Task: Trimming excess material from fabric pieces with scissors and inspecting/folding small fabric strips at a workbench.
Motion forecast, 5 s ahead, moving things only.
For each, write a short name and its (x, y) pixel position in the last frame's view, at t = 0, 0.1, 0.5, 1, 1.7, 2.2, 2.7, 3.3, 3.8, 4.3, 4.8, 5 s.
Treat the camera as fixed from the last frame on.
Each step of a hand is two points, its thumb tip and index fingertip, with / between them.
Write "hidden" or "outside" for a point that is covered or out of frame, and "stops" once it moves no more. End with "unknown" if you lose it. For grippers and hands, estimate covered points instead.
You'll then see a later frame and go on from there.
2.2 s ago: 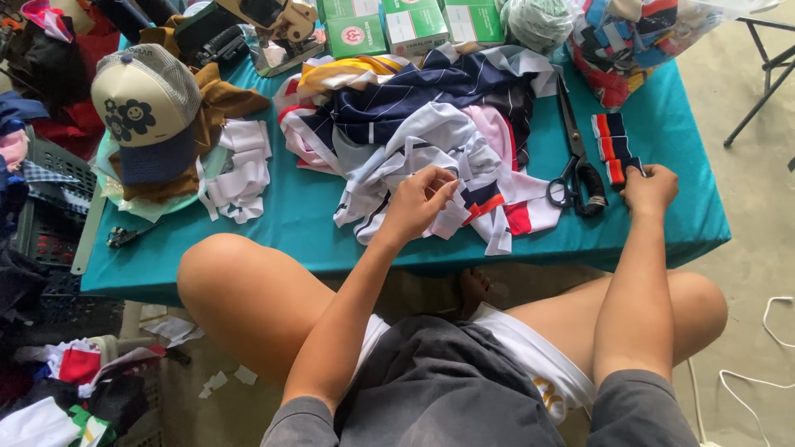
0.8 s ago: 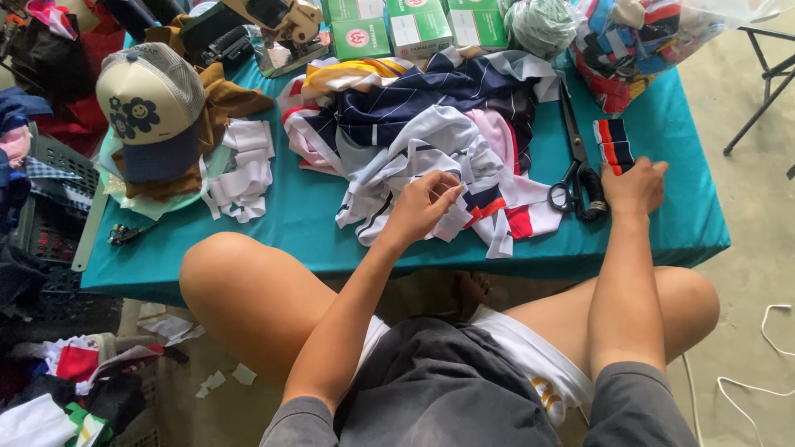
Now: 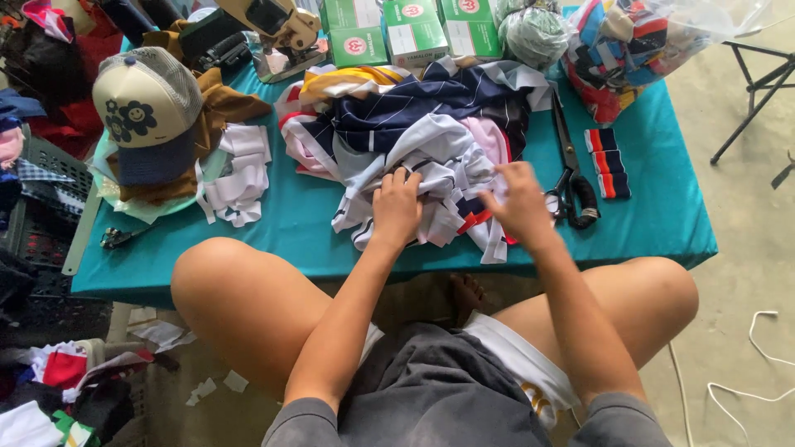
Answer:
long navy, orange and white fabric strip: (475, 211) (475, 211) (477, 209) (475, 201) (518, 147) (492, 136) (417, 140) (432, 168) (363, 127) (398, 134) (390, 173) (466, 197)
white fabric with thin dark stripes: (420, 174) (420, 173) (419, 173) (418, 176) (410, 165) (401, 184) stops
left hand: (419, 199)/(418, 179) (415, 197)/(417, 181) (392, 167)/(392, 159) (407, 157)/(377, 127) (450, 203)/(449, 195) (331, 153)/(343, 130) (465, 226)/(452, 148) (408, 158)/(440, 149) (327, 102)/(298, 85) (262, 90)/(216, 76) (171, 69)/(133, 73) (230, 74)/(194, 66)
right hand: (480, 197)/(490, 172) (457, 206)/(466, 174) (482, 192)/(506, 164) (482, 188)/(486, 176) (597, 92)/(612, 98) (671, 87)/(676, 79) (470, 169)/(457, 152) (444, 221)/(439, 221) (466, 236)/(460, 238) (566, 185)/(549, 191) (620, 182)/(607, 189) (606, 158)/(592, 159)

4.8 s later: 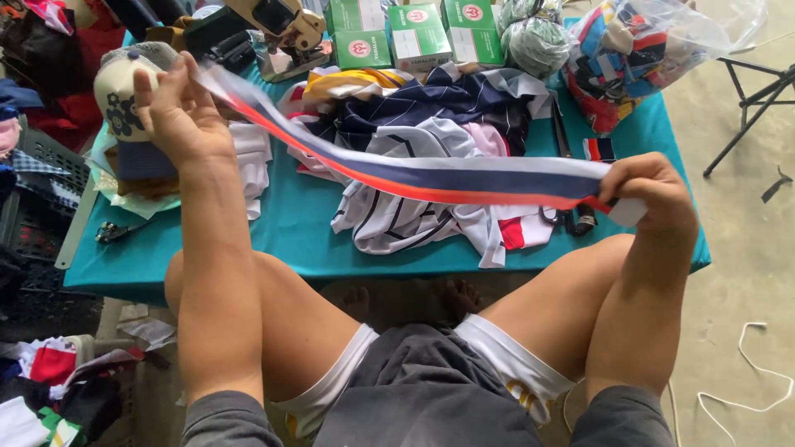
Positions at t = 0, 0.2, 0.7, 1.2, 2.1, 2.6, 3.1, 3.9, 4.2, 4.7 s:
long navy, orange and white fabric strip: (404, 178) (473, 203) (423, 215) (482, 136) (424, 166) (484, 155) (519, 148) (441, 168) (394, 164) (433, 132)
left hand: (180, 67)/(141, 70) (240, 75)/(203, 65) (463, 234)/(460, 199) (367, 133)/(372, 121) (401, 148)/(419, 130) (359, 130)/(380, 117) (334, 142)/(338, 146) (381, 137)/(428, 121) (355, 115)/(345, 92) (259, 89)/(247, 77)
right hand: (620, 193)/(607, 200) (608, 169)/(594, 170) (508, 236)/(464, 216) (637, 200)/(676, 149) (521, 219)/(489, 235) (707, 171)/(664, 200) (737, 129)/(709, 142) (488, 234)/(469, 254) (468, 244)/(473, 268) (675, 145)/(650, 170)

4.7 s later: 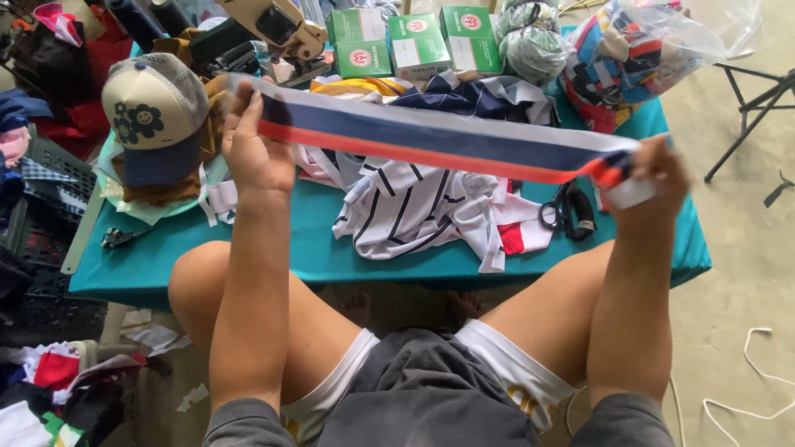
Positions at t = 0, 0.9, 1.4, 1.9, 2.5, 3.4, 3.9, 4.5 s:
long navy, orange and white fabric strip: (429, 137) (451, 104) (430, 115) (410, 139) (404, 128) (384, 159) stops
left hand: (259, 97)/(247, 85) outside (462, 212)/(436, 159) (441, 184)/(392, 135) (449, 191)/(447, 190) (448, 190)/(443, 166) (450, 186)/(447, 183) (448, 187)/(449, 179)
right hand: (668, 148)/(644, 173) (550, 155)/(535, 159) (461, 189)/(452, 168) (465, 200)/(449, 172) (457, 195)/(459, 187) (460, 185)/(454, 181) (456, 193)/(455, 183) (456, 189)/(460, 173)

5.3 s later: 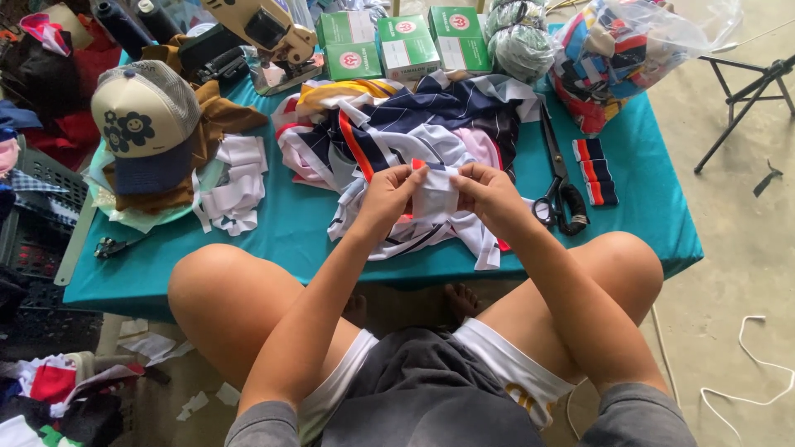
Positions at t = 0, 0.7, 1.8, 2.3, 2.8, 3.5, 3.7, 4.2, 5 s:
long navy, orange and white fabric strip: (375, 161) (374, 162) (417, 180) (427, 181) (431, 185) (430, 174) (430, 172) (434, 161) (434, 176)
left hand: (425, 170)/(430, 176) (428, 173)/(429, 169) (408, 160)/(427, 148) (435, 176)/(433, 145) (429, 166)/(431, 187) (430, 176)/(429, 170) (432, 177)/(430, 169) (424, 168)/(427, 157) (429, 164)/(429, 157)
right hand: (449, 178)/(450, 178) (446, 181)/(442, 180) (458, 172)/(444, 174) (456, 186)/(451, 143) (449, 174)/(444, 168) (443, 177)/(440, 169) (446, 174)/(440, 169) (456, 168)/(454, 159) (463, 172)/(448, 151)

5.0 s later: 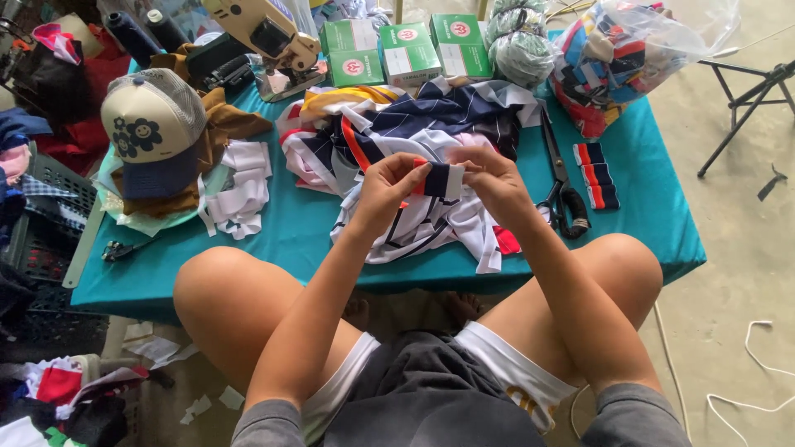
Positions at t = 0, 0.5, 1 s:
left hand: (430, 168)/(431, 161) (439, 184)/(435, 172) (434, 176)/(433, 172)
right hand: (464, 175)/(449, 154) (448, 176)/(442, 172) (447, 171)/(443, 173)

